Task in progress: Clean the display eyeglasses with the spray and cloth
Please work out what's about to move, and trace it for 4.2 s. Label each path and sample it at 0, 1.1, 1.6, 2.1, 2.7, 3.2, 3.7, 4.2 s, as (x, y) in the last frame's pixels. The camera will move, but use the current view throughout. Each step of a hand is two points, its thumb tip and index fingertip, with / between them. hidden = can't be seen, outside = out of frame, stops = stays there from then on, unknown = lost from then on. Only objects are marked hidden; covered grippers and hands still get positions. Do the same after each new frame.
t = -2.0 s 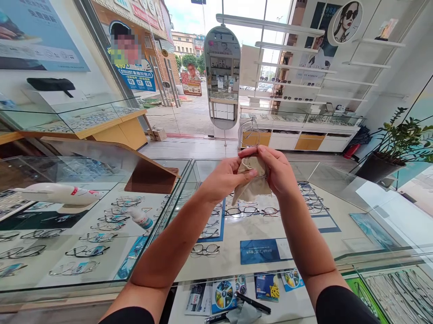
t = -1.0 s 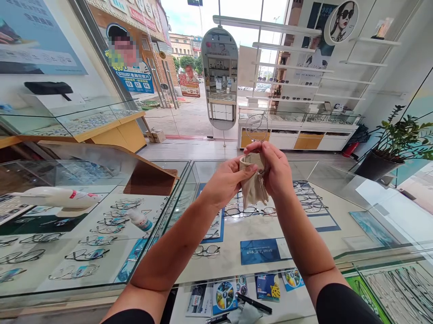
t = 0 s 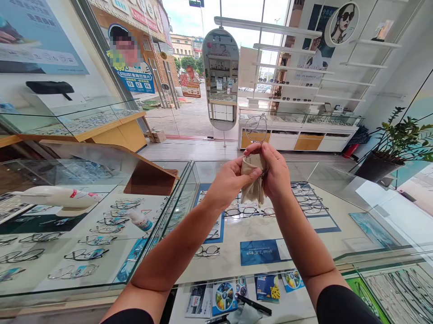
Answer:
clear thin-framed eyeglasses: (257, 147) (252, 153) (259, 149) (258, 151) (262, 150) (261, 151) (264, 152) (275, 148)
beige cleaning cloth: (252, 179) (248, 191) (251, 181) (249, 173) (251, 185) (252, 175) (251, 190) (221, 171)
left hand: (267, 172)/(262, 165) (253, 161)/(254, 162) (266, 170)/(264, 164) (272, 172)/(260, 161) (255, 160)/(263, 160) (273, 177)/(265, 157) (256, 161)/(261, 166) (235, 145)/(239, 154)
right hand: (262, 141)/(249, 151) (260, 156)/(236, 166) (266, 146)/(250, 155) (265, 152)/(247, 161) (266, 151)/(249, 157) (268, 149)/(251, 155) (265, 155)/(247, 159) (283, 141)/(265, 149)

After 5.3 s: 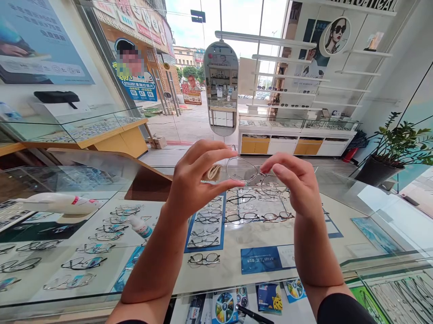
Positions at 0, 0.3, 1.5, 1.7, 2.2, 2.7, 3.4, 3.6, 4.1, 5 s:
clear thin-framed eyeglasses: (249, 172) (243, 150) (245, 144) (243, 143) stops
beige cleaning cloth: (212, 172) (194, 162) (201, 160) (201, 163) (202, 165) (205, 160) stops
left hand: (247, 190)/(236, 156) (237, 170)/(213, 140) (236, 157)/(213, 133) (236, 157)/(213, 135) (239, 159)/(213, 136) (233, 156)/(214, 135) (232, 154)/(212, 136) (232, 154)/(212, 136) (234, 155)/(208, 136) (236, 156)/(209, 135)
right hand: (271, 165)/(262, 173) (266, 172)/(275, 137) (262, 161)/(269, 136) (261, 160)/(267, 135) (261, 159)/(266, 136) (258, 158)/(270, 135) (257, 159)/(268, 134) stops

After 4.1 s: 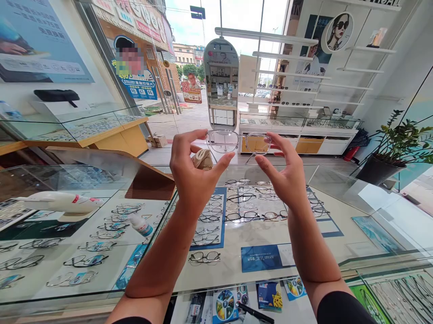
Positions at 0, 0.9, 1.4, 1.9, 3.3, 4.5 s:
beige cleaning cloth: (202, 160) (204, 161) (207, 157) (206, 159) (207, 161) (211, 167)
left hand: (234, 154)/(208, 134) (236, 155)/(209, 133) (235, 151)/(211, 128) (236, 150)/(206, 129) (236, 151)/(203, 130) (245, 166)/(207, 138)
right hand: (256, 157)/(264, 134) (257, 156)/(266, 132) (256, 157)/(268, 131) (255, 158)/(266, 130) (280, 150)/(273, 138) (284, 147)/(278, 141)

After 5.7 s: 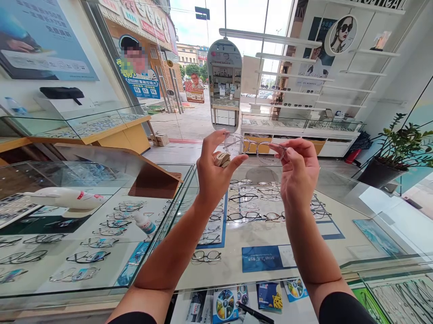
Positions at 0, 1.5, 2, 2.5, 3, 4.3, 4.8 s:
clear thin-framed eyeglasses: (249, 146) (250, 155) (263, 163) (282, 180) (277, 190) hidden hidden
clear thin-framed eyeglasses: hidden hidden hidden hidden hidden (274, 183) (264, 172)
beige cleaning cloth: (222, 159) (219, 163) (242, 171) (267, 182) hidden hidden (253, 169)
left hand: (249, 158)/(226, 133) (243, 163)/(234, 144) (272, 168)/(261, 169) (278, 186)/(273, 188) (277, 200)/(273, 198) (275, 193)/(271, 187) (264, 175)/(259, 176)
right hand: (287, 149)/(289, 145) (260, 159)/(257, 161) (264, 172)/(256, 165) (341, 195)/(336, 191) (347, 210)/(341, 208) (344, 211)/(342, 204) (347, 209)/(345, 201)

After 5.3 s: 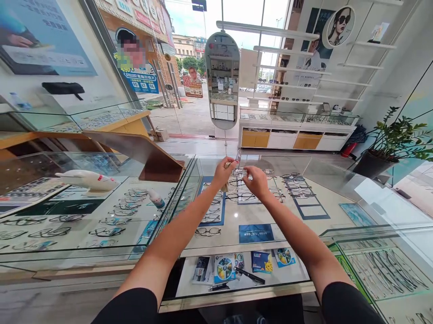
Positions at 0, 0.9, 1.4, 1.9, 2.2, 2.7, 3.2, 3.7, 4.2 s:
clear thin-framed eyeglasses: (238, 167) (240, 169) (240, 170) (246, 170) (247, 170) (241, 170) (240, 171) (237, 170) (264, 161)
beige cleaning cloth: (227, 166) (225, 177) (224, 175) (226, 177) (229, 178) (221, 177) (227, 175) (218, 181) (208, 186)
left hand: (238, 161)/(235, 164) (237, 174)/(237, 175) (235, 171)/(236, 174) (238, 174)/(238, 176) (240, 176)/(240, 177) (232, 166)/(231, 170) (239, 173)/(238, 175) (226, 170)/(226, 172) (243, 196)/(242, 191)
right hand: (247, 176)/(243, 171) (240, 178)/(238, 177) (247, 171)/(246, 174) (245, 174)/(257, 161) (244, 175)/(254, 162) (251, 178)/(252, 167) (237, 183)/(237, 172) (246, 174)/(245, 167) (254, 169)/(253, 163)

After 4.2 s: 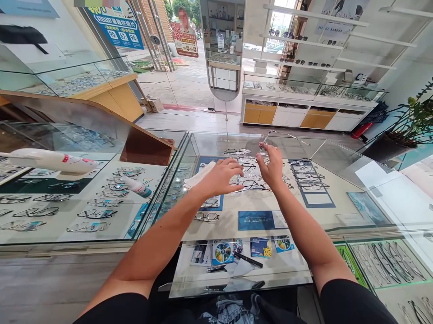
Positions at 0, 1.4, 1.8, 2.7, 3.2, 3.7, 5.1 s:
clear thin-framed eyeglasses: (272, 144) (268, 148) (266, 150) (249, 118) (240, 127) (238, 120) (257, 108)
small white spray bottle: (137, 186) (137, 186) (137, 186) (210, 113) (205, 113) (213, 117) (201, 143)
left hand: (243, 185)/(242, 179) (219, 157)/(210, 170) (146, 185)/(114, 176) (198, 73)/(217, 123) (206, 83)/(214, 126) (220, 93)/(218, 131) (206, 148)/(202, 138)
right hand: (258, 154)/(257, 145) (260, 155)/(259, 147) (259, 154)/(258, 147) (252, 115)/(241, 113) (241, 120)/(229, 127) (239, 119)/(227, 126) (260, 103)/(246, 109)

